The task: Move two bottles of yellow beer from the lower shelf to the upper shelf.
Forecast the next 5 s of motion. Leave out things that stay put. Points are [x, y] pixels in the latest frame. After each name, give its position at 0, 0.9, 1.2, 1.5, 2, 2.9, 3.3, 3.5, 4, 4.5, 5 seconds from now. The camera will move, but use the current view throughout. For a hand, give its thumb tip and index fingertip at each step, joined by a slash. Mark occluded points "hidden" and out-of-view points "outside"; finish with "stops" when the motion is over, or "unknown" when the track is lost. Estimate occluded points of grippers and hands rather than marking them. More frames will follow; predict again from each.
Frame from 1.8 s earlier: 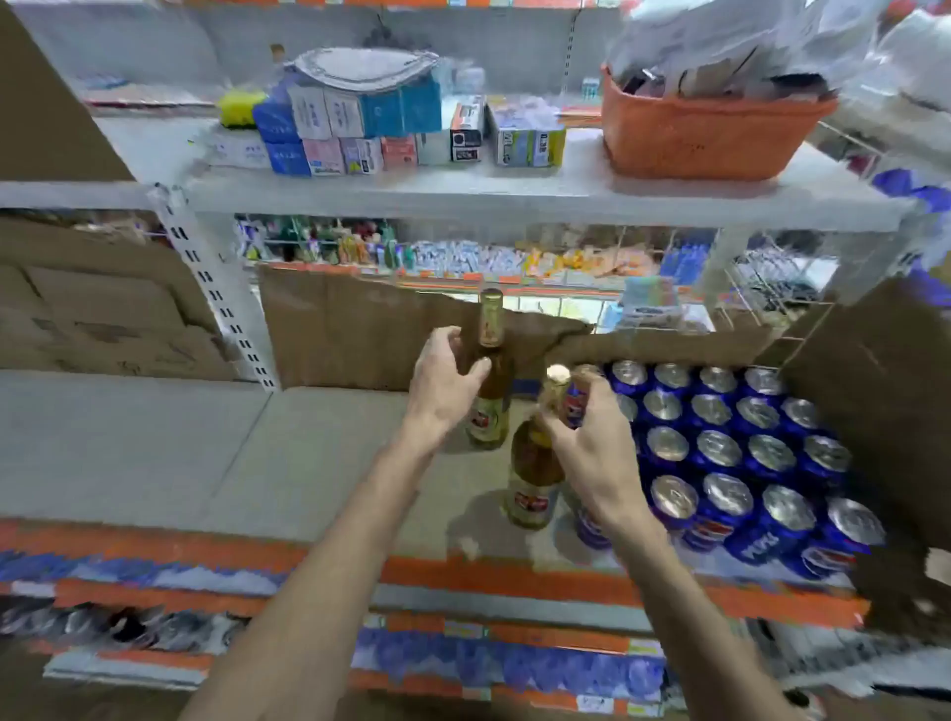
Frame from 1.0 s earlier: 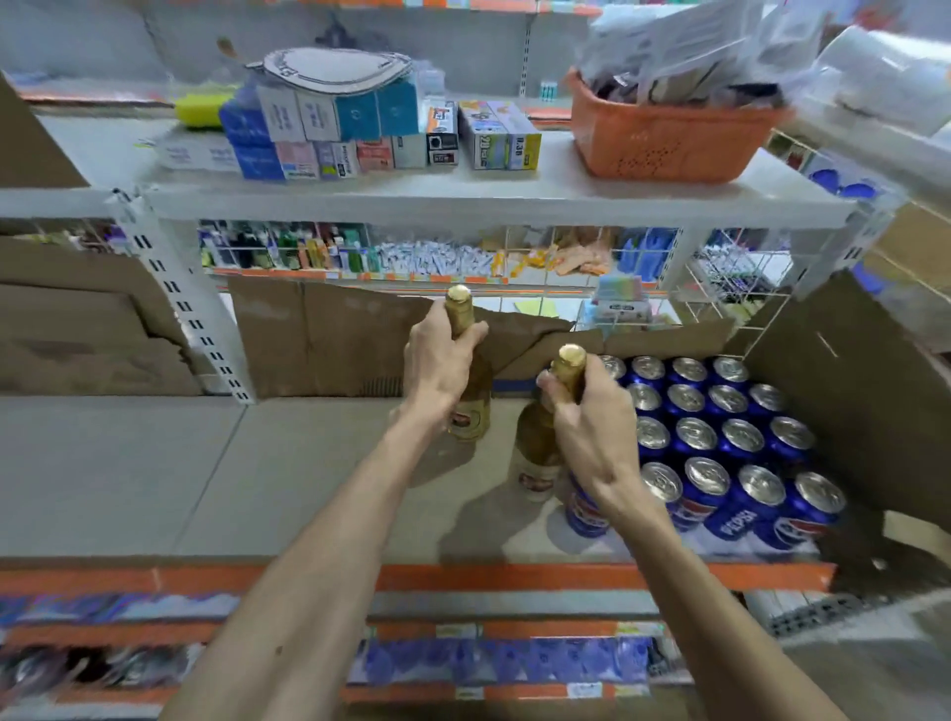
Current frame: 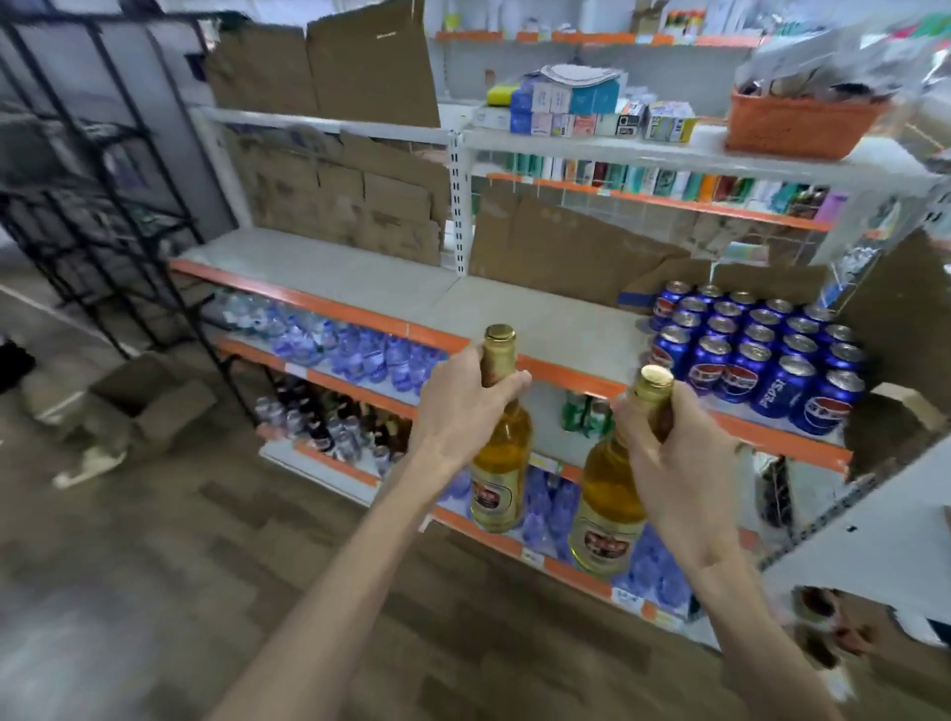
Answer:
yellow beer bottle: [499, 443] [24, 534] [17, 403] outside outside [129, 168] [183, 157] [190, 158] [109, 171] outside [11, 239]
yellow beer bottle: [615, 483] [130, 578] [75, 408] [18, 333] outside [126, 170] [188, 151] [204, 155] [129, 177] [24, 237] [45, 252]
left hand: [529, 371]/[512, 367] [30, 455]/[38, 454] [35, 346]/[35, 356] outside outside [136, 146]/[142, 148] [191, 139]/[196, 140] [196, 138]/[203, 141] [116, 146]/[123, 146] [11, 194]/[18, 197] [24, 208]/[32, 210]
right hand: [625, 398]/[638, 420] [136, 476]/[162, 496] [81, 337]/[105, 358] [25, 276]/[41, 293] outside [138, 147]/[140, 157] [200, 134]/[197, 137] [214, 134]/[216, 141] [137, 145]/[140, 149] [39, 201]/[44, 211] [60, 214]/[66, 225]

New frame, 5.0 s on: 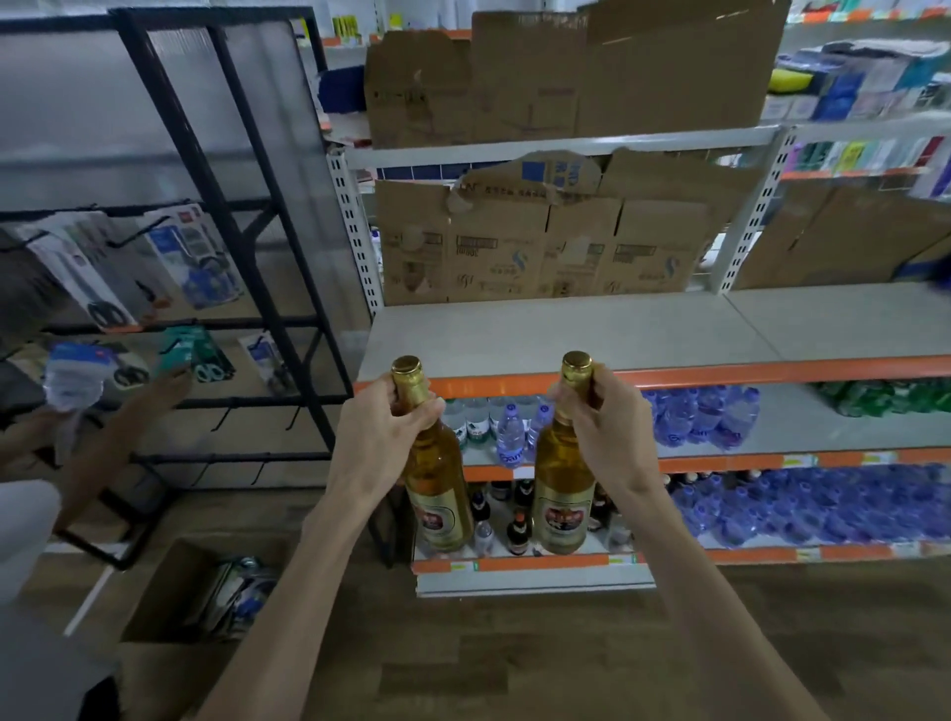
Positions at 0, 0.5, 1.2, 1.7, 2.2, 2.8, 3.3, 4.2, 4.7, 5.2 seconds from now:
yellow beer bottle: [432, 467] [407, 314] [398, 284] [400, 285] [400, 284] [401, 283] [401, 284] [395, 273] stops
yellow beer bottle: [565, 465] [517, 356] [471, 331] [468, 327] [466, 326] [469, 318] [467, 317] [442, 260] stops
left hand: [445, 395]/[432, 395] [405, 240]/[400, 244] [398, 218]/[392, 223] [401, 219]/[394, 224] [395, 226]/[390, 220] [396, 227]/[390, 222] [398, 231]/[386, 221] [469, 428]/[459, 415] [489, 469]/[469, 429] [484, 486]/[477, 463]
right hand: [555, 383]/[568, 399] [469, 243]/[474, 248] [431, 217]/[438, 223] [428, 213]/[433, 217] [430, 221]/[437, 219] [432, 219]/[439, 220] [433, 221]/[441, 217] [544, 415]/[549, 414] [533, 454]/[543, 443] [521, 466]/[529, 456]

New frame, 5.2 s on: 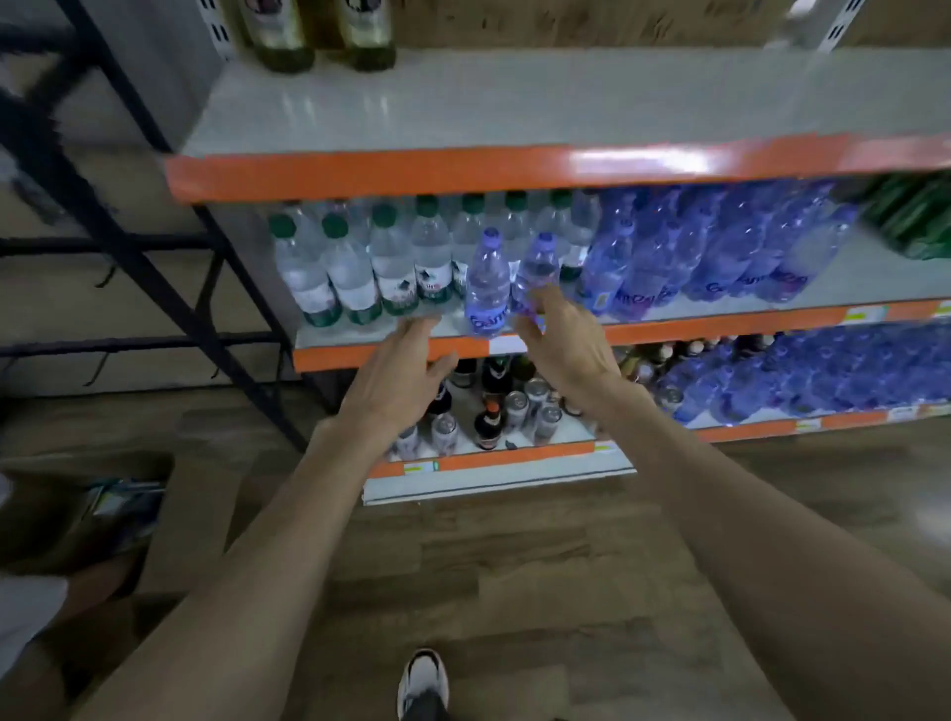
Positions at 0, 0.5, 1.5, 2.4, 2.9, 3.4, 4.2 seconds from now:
yellow beer bottle: hidden [523, 367] [523, 367] [534, 360] [537, 373] [583, 361] hidden
yellow beer bottle: hidden [564, 360] [564, 360] [559, 369] [586, 368] [647, 373] hidden
left hand: [454, 350]/[438, 311] [442, 428]/[436, 406] [480, 394]/[477, 379] [541, 343]/[537, 339] [537, 376]/[538, 364] [598, 333]/[596, 322] unknown
right hand: [521, 313]/[533, 297] [485, 420]/[491, 405] [547, 384]/[560, 377] [562, 350]/[568, 349] [587, 373]/[594, 363] [672, 339]/[685, 325] unknown

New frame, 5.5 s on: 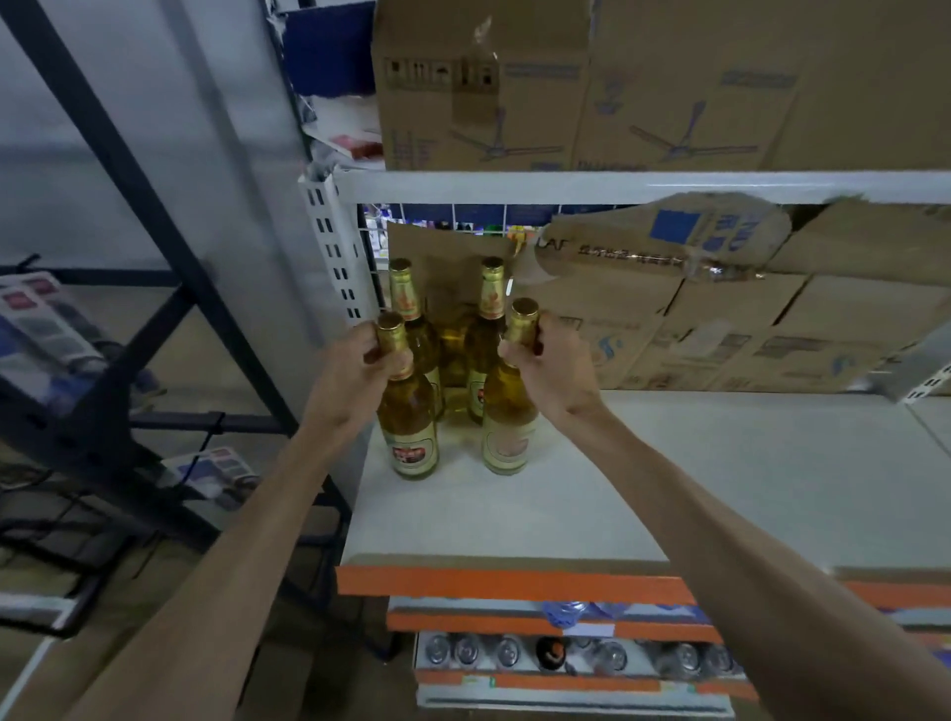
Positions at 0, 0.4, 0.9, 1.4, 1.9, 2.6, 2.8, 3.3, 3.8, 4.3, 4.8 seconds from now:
yellow beer bottle: [510, 398] [490, 391] [491, 395] [487, 393] [478, 391] [482, 390] [483, 392] [494, 403] [494, 403] [494, 403] hidden
left hand: [411, 349]/[409, 347] [408, 341]/[404, 335] [410, 344]/[405, 333] [412, 338]/[408, 326] [413, 336]/[407, 329] [416, 339]/[410, 325] [419, 347]/[408, 328] [701, 555]/[665, 483] outside outside outside/[783, 717]
right hand: [501, 340]/[514, 340] [479, 337]/[493, 339] [479, 345]/[495, 343] [473, 342]/[489, 341] [463, 338]/[480, 333] [471, 340]/[487, 322] [479, 356]/[506, 333] [776, 546]/[783, 504] outside outside outside/[809, 714]

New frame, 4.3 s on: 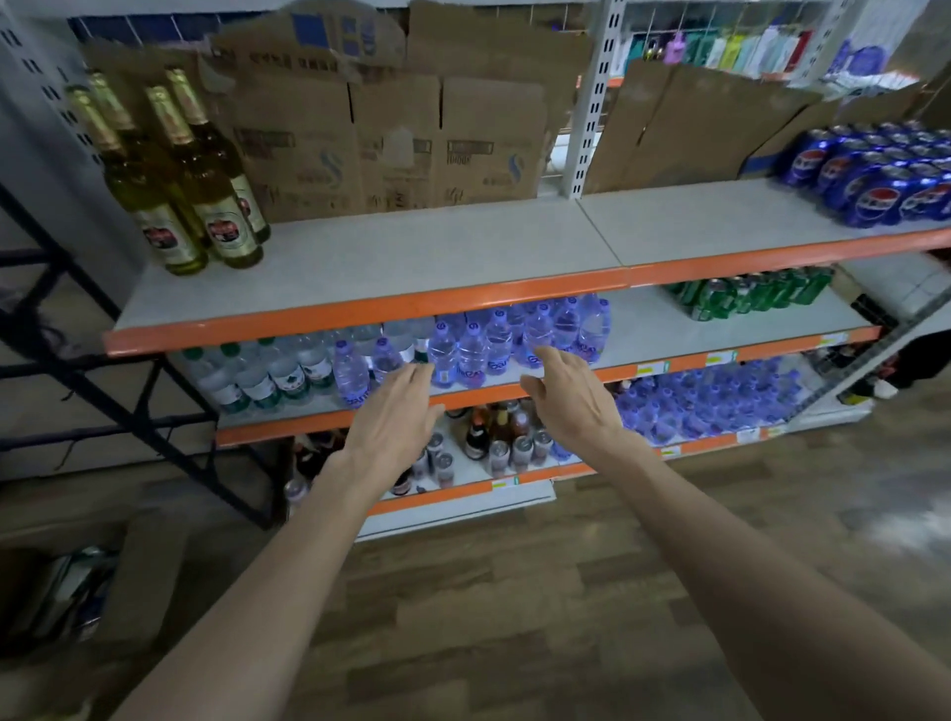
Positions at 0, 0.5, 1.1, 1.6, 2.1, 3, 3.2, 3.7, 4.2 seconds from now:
yellow beer bottle: hidden hidden [501, 432] [499, 426] [491, 428] [452, 414] [445, 415] stops
left hand: [444, 401]/[430, 358] [511, 445]/[514, 425] [483, 446]/[480, 430] [442, 446]/[438, 430] [381, 428]/[374, 417] [359, 422]/[355, 411] [351, 419]/[338, 412] [352, 410]/[344, 412] [353, 420]/[350, 420]
right hand: [529, 371]/[541, 347] [526, 426]/[533, 422] [515, 437]/[521, 427] [491, 420]/[504, 417] [486, 416]/[496, 416] [447, 405]/[455, 406] [440, 404]/[449, 405] [434, 410]/[441, 406] [437, 413]/[444, 409]

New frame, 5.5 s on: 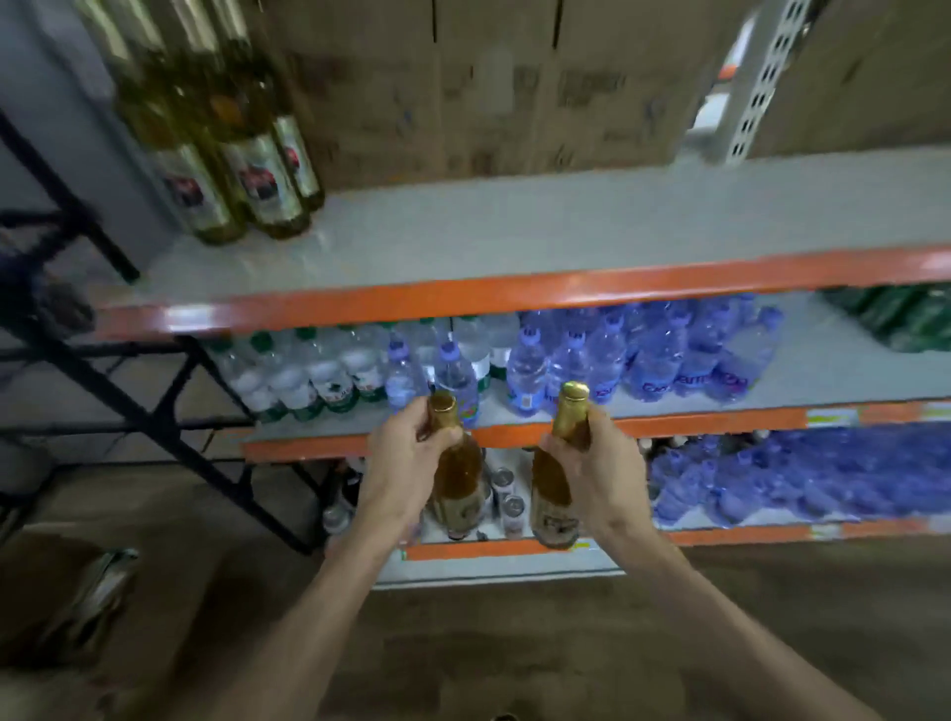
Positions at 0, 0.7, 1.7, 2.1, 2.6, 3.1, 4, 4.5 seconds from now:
yellow beer bottle: [455, 471] hidden outside outside outside [14, 66] [57, 102] outside
yellow beer bottle: [559, 473] hidden [153, 71] [154, 92] [158, 99] [156, 100] [156, 100] [129, 75]
left hand: [459, 432]/[462, 416] outside [51, 35]/[70, 23] [47, 36]/[70, 30] [54, 30]/[70, 26] [49, 30]/[62, 25] [55, 37]/[77, 41] outside

